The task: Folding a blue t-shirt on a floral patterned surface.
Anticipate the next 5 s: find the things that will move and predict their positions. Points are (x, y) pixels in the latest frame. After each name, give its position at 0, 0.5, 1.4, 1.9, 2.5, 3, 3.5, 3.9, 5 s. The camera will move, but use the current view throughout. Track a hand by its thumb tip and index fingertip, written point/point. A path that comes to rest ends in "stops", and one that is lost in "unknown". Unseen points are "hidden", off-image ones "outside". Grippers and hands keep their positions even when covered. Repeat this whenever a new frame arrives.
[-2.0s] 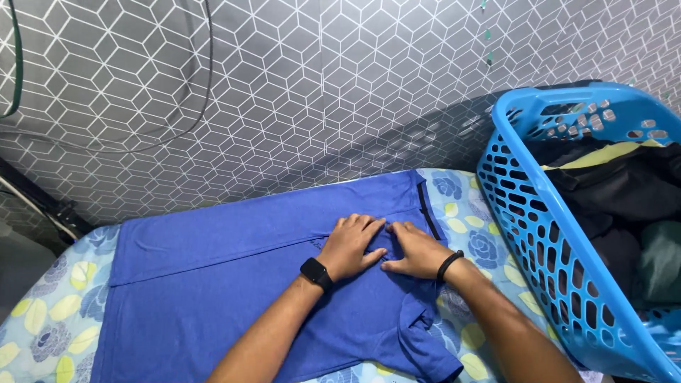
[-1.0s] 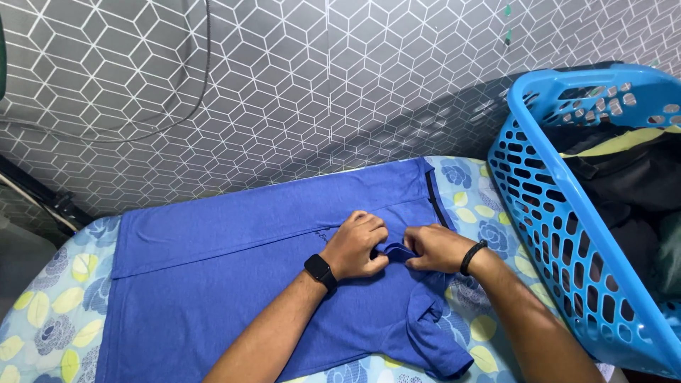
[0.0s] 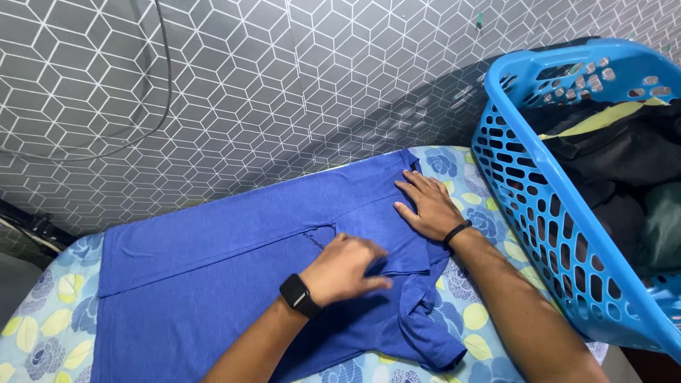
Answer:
left hand: (382, 276)/(375, 258) (347, 220)/(338, 193) (345, 222)/(337, 194) (346, 222)/(337, 195) (347, 223)/(337, 197) (347, 224)/(338, 196) (347, 224)/(338, 196) (347, 224)/(338, 197) (363, 192)/(362, 173)
right hand: (397, 206)/(397, 183) (388, 192)/(394, 177) (396, 161)/(410, 156) (368, 167)/(371, 162) (341, 207)/(340, 182) (362, 189)/(372, 162) (363, 190)/(367, 176) (364, 188)/(370, 177) (375, 185)/(385, 158)

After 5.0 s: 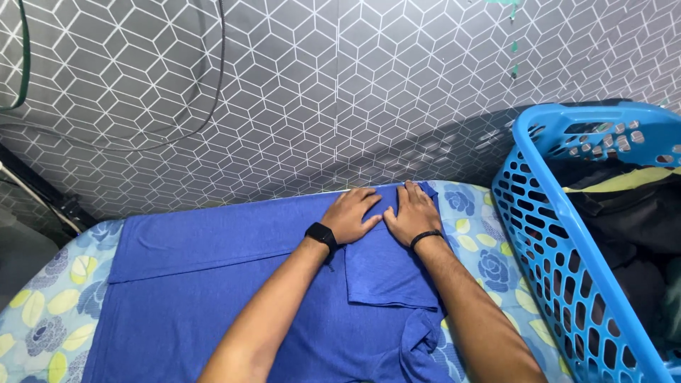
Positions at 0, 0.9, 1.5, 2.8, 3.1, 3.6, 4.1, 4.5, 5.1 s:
left hand: (377, 214)/(378, 196) (271, 234)/(263, 203) (152, 249)/(130, 223) (364, 302)/(375, 264) (362, 296)/(373, 266) (358, 281)/(380, 262) (358, 231)/(362, 223) (349, 206)/(341, 201) (340, 217)/(348, 206)
right hand: (388, 209)/(402, 185) (394, 210)/(407, 185) (392, 226)/(398, 211) (427, 283)/(420, 270) (420, 262)/(418, 252) (414, 250)/(413, 248) (418, 247)/(412, 233) (410, 195)/(415, 202) (409, 204)/(406, 197)

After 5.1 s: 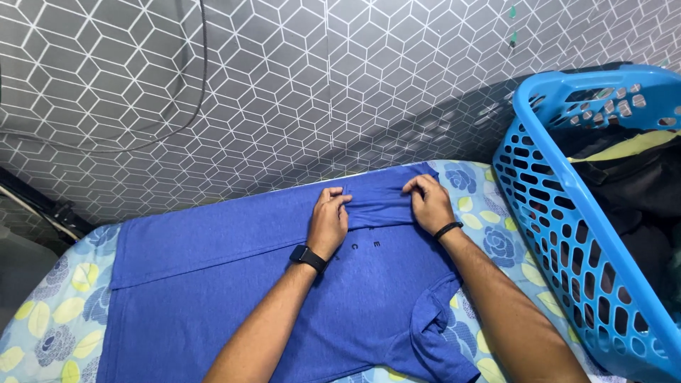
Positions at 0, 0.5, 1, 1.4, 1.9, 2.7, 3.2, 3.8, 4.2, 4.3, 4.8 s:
left hand: (341, 208)/(349, 197) (361, 216)/(357, 188) (373, 232)/(375, 209) (365, 221)/(362, 201) (366, 232)/(377, 212) (350, 226)/(364, 174) (368, 253)/(389, 195) (372, 263)/(402, 204) (369, 252)/(389, 195) (364, 250)/(382, 189) (358, 243)/(358, 172)
right hand: (411, 190)/(408, 183) (397, 197)/(403, 178) (381, 214)/(382, 191) (378, 226)/(383, 188) (381, 211)/(375, 196) (357, 223)/(341, 214) (360, 248)/(343, 223) (360, 249)/(348, 230) (354, 243)/(331, 232) (362, 233)/(334, 236) (379, 212)/(329, 244)

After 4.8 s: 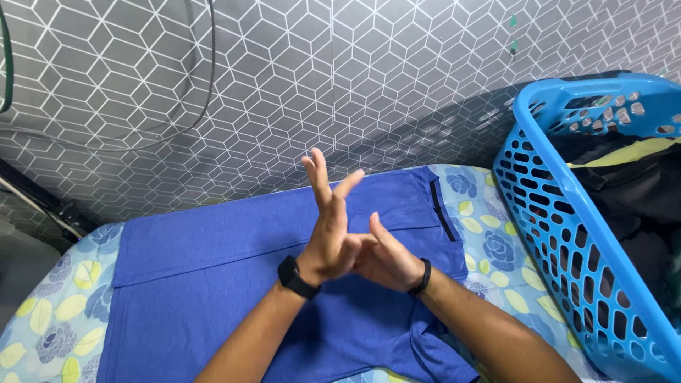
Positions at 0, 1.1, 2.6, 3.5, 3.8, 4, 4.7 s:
blue t-shirt: (273, 278) (273, 278) (273, 278) (273, 278) (273, 278) (282, 295) (294, 292)
left hand: (358, 242)/(359, 173) (368, 238)/(364, 215) (375, 248)/(380, 227) (312, 217)/(305, 196) (185, 234)/(183, 220) (145, 236)/(135, 224) (136, 229)/(120, 221)
right hand: (379, 213)/(329, 245) (389, 210)/(399, 183) (383, 226)/(373, 206) (384, 235)/(371, 202) (404, 200)/(406, 178) (426, 176)/(439, 168) (426, 177)/(441, 166)

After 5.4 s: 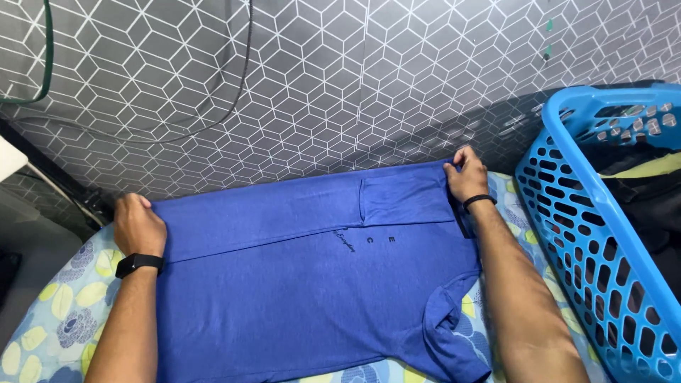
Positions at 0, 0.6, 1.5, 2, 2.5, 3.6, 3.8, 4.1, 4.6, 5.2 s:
blue t-shirt: (309, 268) (302, 269) (308, 253) (298, 234) (299, 226) (300, 229) (300, 228) (304, 228) (300, 228) (307, 233)
left hand: (146, 208)/(146, 206) (194, 292)/(188, 278) (153, 327)/(151, 317) (161, 232)/(158, 230) (246, 239)/(242, 229) (247, 245)/(245, 227) (247, 244)/(245, 226) (214, 235)/(211, 216) (197, 235)/(194, 217) (161, 233)/(157, 230)
right hand: (445, 165)/(459, 162) (436, 255)/(443, 251) (502, 247)/(470, 244) (455, 180)/(441, 184) (426, 165)/(415, 155) (447, 194)/(453, 180) (441, 198)/(448, 187) (449, 215)/(473, 215) (468, 216)/(466, 220) (463, 233)/(473, 224)

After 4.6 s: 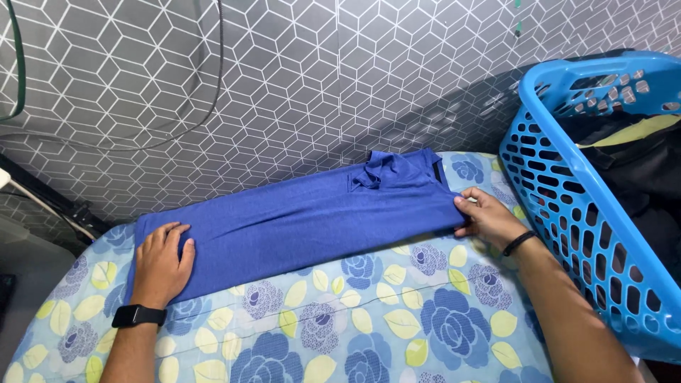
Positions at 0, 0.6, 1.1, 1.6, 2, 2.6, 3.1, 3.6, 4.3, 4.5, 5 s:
left hand: (189, 243)/(185, 226) (153, 245)/(149, 243) (136, 246)/(132, 248) (265, 231)/(259, 224) (261, 224)/(262, 217) (264, 212)/(255, 214) (203, 206)/(197, 213) (152, 242)/(147, 234) (149, 254)/(125, 281) (141, 260)/(131, 284) (267, 237)/(264, 230)
right hand: (456, 199)/(454, 204) (453, 217)/(462, 207) (451, 215)/(455, 200) (361, 203)/(354, 193) (354, 203)/(348, 192) (352, 196)/(358, 191) (327, 238)/(325, 207) (324, 244)/(323, 205) (324, 242)/(322, 204) (324, 242)/(323, 204) (326, 243)/(322, 210)

